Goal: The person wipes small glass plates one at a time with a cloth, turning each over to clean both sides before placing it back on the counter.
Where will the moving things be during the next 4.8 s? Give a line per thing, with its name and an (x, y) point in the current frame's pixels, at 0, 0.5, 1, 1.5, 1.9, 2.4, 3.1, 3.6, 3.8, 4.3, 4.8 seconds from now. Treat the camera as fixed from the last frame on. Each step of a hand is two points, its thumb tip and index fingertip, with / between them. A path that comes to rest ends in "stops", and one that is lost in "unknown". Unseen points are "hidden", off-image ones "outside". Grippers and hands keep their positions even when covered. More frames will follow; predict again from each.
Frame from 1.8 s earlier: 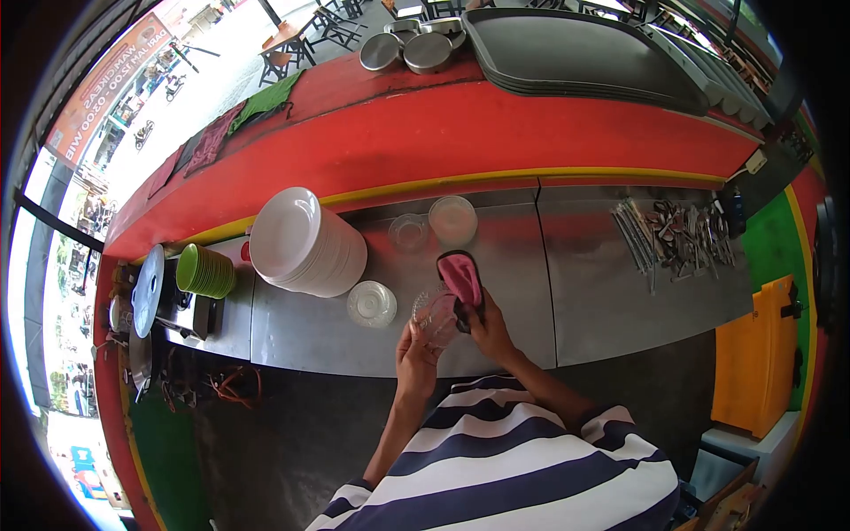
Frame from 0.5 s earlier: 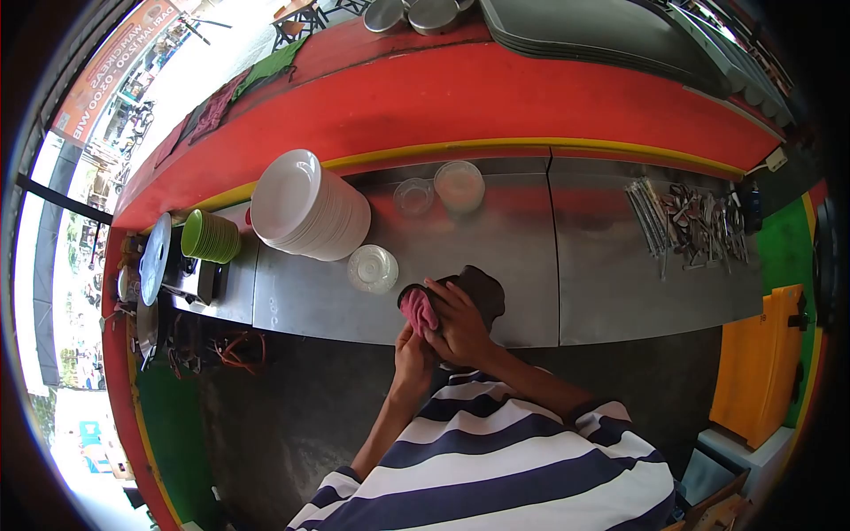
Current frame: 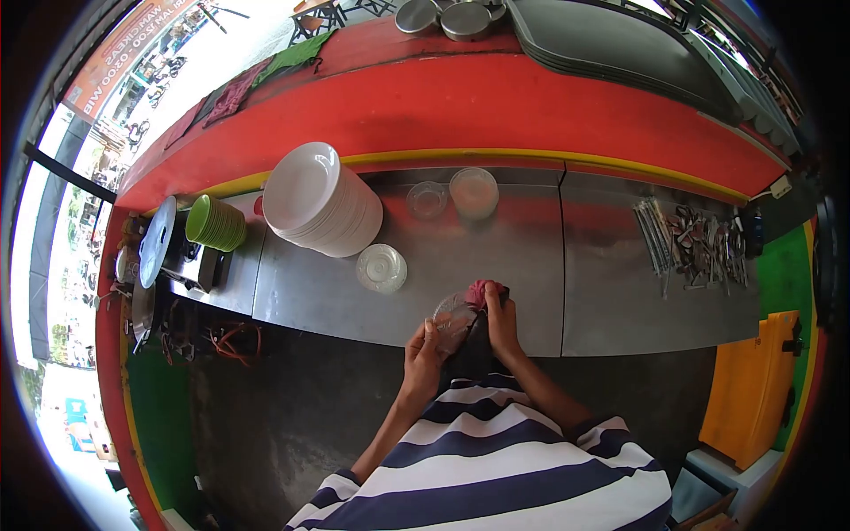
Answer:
pink and dark grey cloth: (479, 303) (445, 333) (440, 331) (435, 328) (428, 361) (415, 350) (435, 296) (383, 303) (385, 297) (394, 290) (389, 279)
small clear glass plate: (453, 323) (439, 334) (423, 341) (431, 344) (434, 330) (402, 331) (369, 311) (376, 281) (368, 285) (375, 273) (376, 265)
left hand: (428, 323)/(450, 316) (416, 310)/(450, 303) (391, 327)/(408, 294) (406, 330)/(421, 296) (401, 332)/(423, 290) (369, 339)/(388, 292) (330, 297)/(353, 281) (336, 272)/(357, 284) (339, 270)/(352, 279) (343, 254)/(360, 265) (355, 259)/(350, 269)
right hand: (489, 283)/(477, 301) (437, 347)/(438, 335) (437, 348)/(438, 331) (438, 331)/(434, 317) (434, 366)/(422, 351) (432, 356)/(414, 339) (442, 281)/(440, 278) (381, 275)/(389, 284) (377, 265)/(384, 273) (384, 272)/(394, 276) (381, 253)/(396, 263)

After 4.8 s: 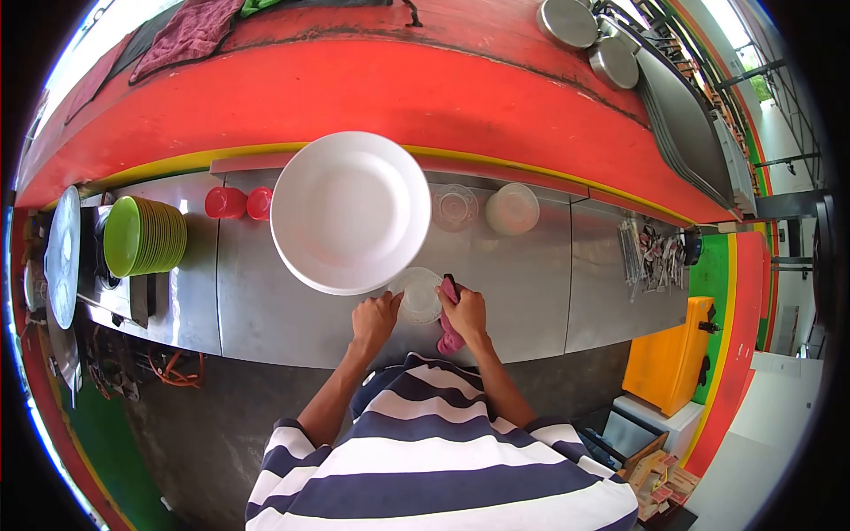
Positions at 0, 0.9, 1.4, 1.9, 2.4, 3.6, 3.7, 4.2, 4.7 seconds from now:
pink and dark grey cloth: (450, 319) (495, 273) (501, 271) (528, 265) (530, 305) (471, 397) (468, 405) (412, 445) (479, 390)
small clear glass plate: (454, 206) (454, 206) (453, 205) (464, 237) (492, 303) (445, 396) (434, 401) (429, 437) (427, 427)
left hand: (399, 295)/(387, 304) (470, 267)/(461, 256) (460, 230)/(462, 213) (465, 243)/(460, 239) (504, 309)/(504, 299) (416, 388)/(435, 393) (398, 399)/(418, 402) (410, 427)/(425, 420) (378, 446)/(403, 441)
right hand: (438, 290)/(451, 297) (513, 265)/(532, 254) (501, 275)/(525, 251) (538, 265)/(543, 252) (526, 315)/(538, 291) (462, 404)/(480, 389) (457, 410)/(480, 403) (414, 443)/(410, 439) (493, 377)/(484, 365)

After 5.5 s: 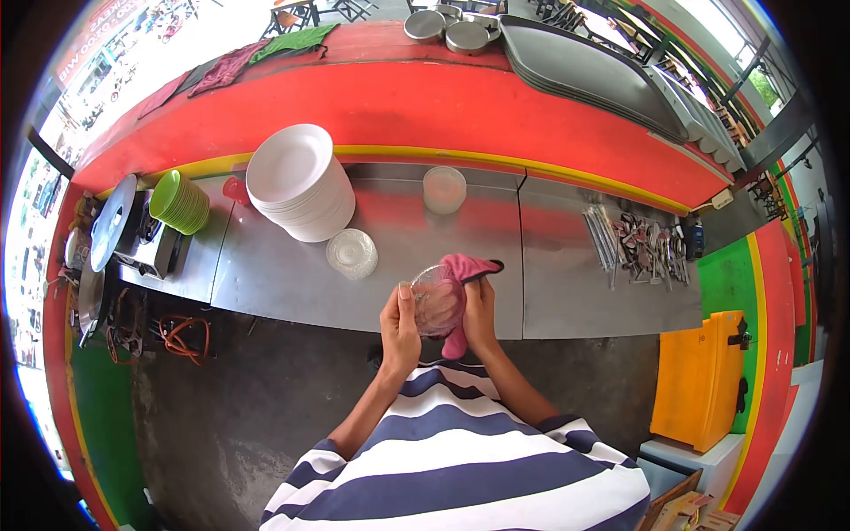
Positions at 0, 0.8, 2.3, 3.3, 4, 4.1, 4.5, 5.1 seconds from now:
pink and dark grey cloth: (460, 289) (480, 312) (471, 345) (422, 331) (380, 285) (376, 284) stops
small clear glass plate: (434, 300) (462, 321) (458, 354) (399, 327) (351, 259) (348, 258) (347, 245) (357, 246)
left hand: (403, 289)/(426, 292) (431, 299)/(457, 303) (438, 334)/(460, 300) (379, 312)/(408, 295) (335, 249)/(327, 245) (334, 247)/(321, 239) (333, 243)/(324, 239) (342, 236)/(338, 241)
right hand: (465, 277)/(459, 263) (485, 330)/(481, 303) (467, 371)/(458, 333) (429, 322)/(426, 294) (377, 271)/(379, 263) (375, 268)/(378, 262) (370, 263)/(377, 256) (377, 260)/(382, 261)

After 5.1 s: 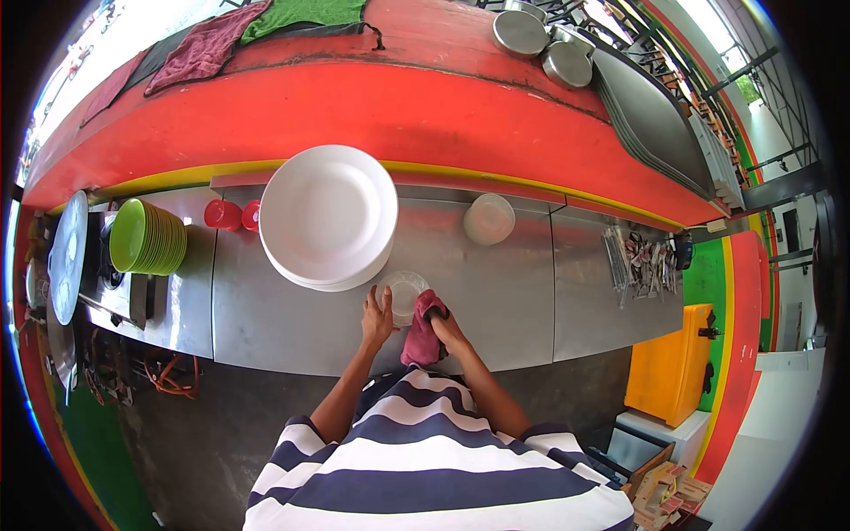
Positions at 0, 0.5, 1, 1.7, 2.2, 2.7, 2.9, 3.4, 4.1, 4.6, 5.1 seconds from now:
pink and dark grey cloth: (424, 331) (441, 292) (442, 258) (490, 288) (499, 256) (504, 285) (505, 309) (498, 319) (536, 302) (527, 300) (549, 328)
small clear glass plate: (405, 296) (426, 252) (426, 218) stops
stack of small glass plates: (405, 297) (425, 255) (425, 221) stops
stack of small glass plates: (489, 220) (489, 220) (489, 220) (489, 220) (495, 217) (505, 250) (509, 280) (495, 303) stops
small clear glass plate: (490, 218) (490, 218) (490, 218) (490, 218) (491, 215) (492, 251) (491, 280) (483, 303) (518, 320) (529, 324) (542, 336)
left hand: (390, 289)/(373, 285) (416, 246)/(401, 245) (411, 214)/(402, 215) (425, 242)/(400, 256) (500, 209)/(469, 204) (499, 248)/(475, 244) (494, 279)/(474, 275) (473, 303)/(449, 292) (501, 307)/(522, 289) (518, 315)/(538, 295) (551, 324)/(546, 288)
right hand: (427, 308)/(425, 304) (452, 266)/(450, 262) (450, 228)/(450, 225) (510, 268)/(516, 261) (507, 221)/(501, 216) (509, 257)/(507, 250) (507, 285)/(507, 276) (502, 297)/(500, 288) (540, 333)/(540, 306) (529, 336)/(531, 306) (544, 328)/(553, 316)

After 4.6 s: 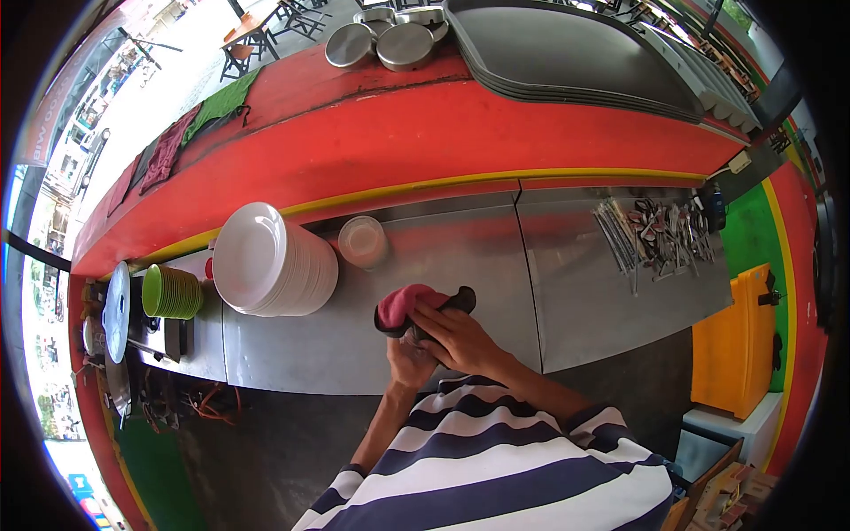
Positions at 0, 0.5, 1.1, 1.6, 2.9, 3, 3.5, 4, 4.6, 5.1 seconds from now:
pink and dark grey cloth: (412, 307) (417, 336) (412, 303) (402, 309) (408, 303) (409, 298) (416, 290) (449, 316) (381, 308) (384, 336)
small clear glass plate: (416, 333) (409, 345) (399, 316) (383, 311) (397, 309) (395, 310) (420, 331) (434, 314) (405, 343) (394, 357)
left hand: (393, 323)/(423, 300) (396, 330)/(418, 291) (392, 323)/(397, 279) (373, 320)/(390, 274) (380, 308)/(407, 280) (383, 309)/(405, 278) (399, 317)/(415, 293) (394, 318)/(409, 330) (363, 312)/(398, 329) (350, 324)/(377, 332)
right hand: (425, 346)/(412, 313) (413, 337)/(417, 321) (408, 320)/(412, 303) (399, 326)/(404, 311) (408, 311)/(412, 295) (409, 308)/(413, 293) (450, 308)/(433, 309) (474, 269)/(454, 282) (398, 337)/(384, 308) (397, 390)/(378, 368)

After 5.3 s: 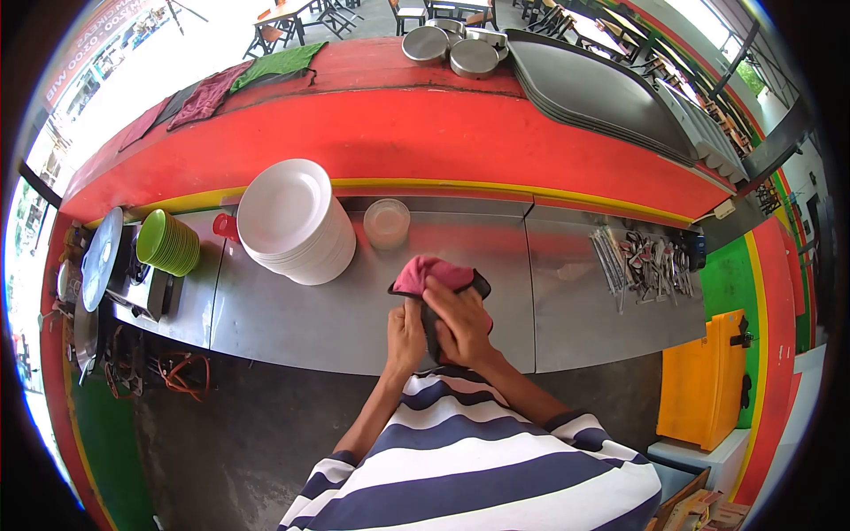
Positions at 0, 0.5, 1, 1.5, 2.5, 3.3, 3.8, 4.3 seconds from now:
pink and dark grey cloth: (433, 280) (423, 309) (441, 337) (417, 354) (472, 379) (480, 310) (476, 317) (470, 325)
small clear glass plate: (430, 323) (409, 339) (423, 333) (405, 339) (441, 339) (485, 269) (485, 245) (485, 245)
left hand: (410, 293)/(423, 324) (377, 298)/(406, 323) (392, 311)/(406, 341) (389, 323)/(405, 294) (415, 320)/(435, 309) (431, 303)/(400, 297) (435, 301)/(405, 289) (427, 296)/(405, 280)
right hand: (440, 320)/(431, 290) (421, 361)/(405, 338) (457, 297)/(443, 316) (417, 334)/(419, 338) (452, 344)/(444, 347) (489, 278)/(486, 291) (483, 297)/(488, 291) (476, 321)/(486, 312)

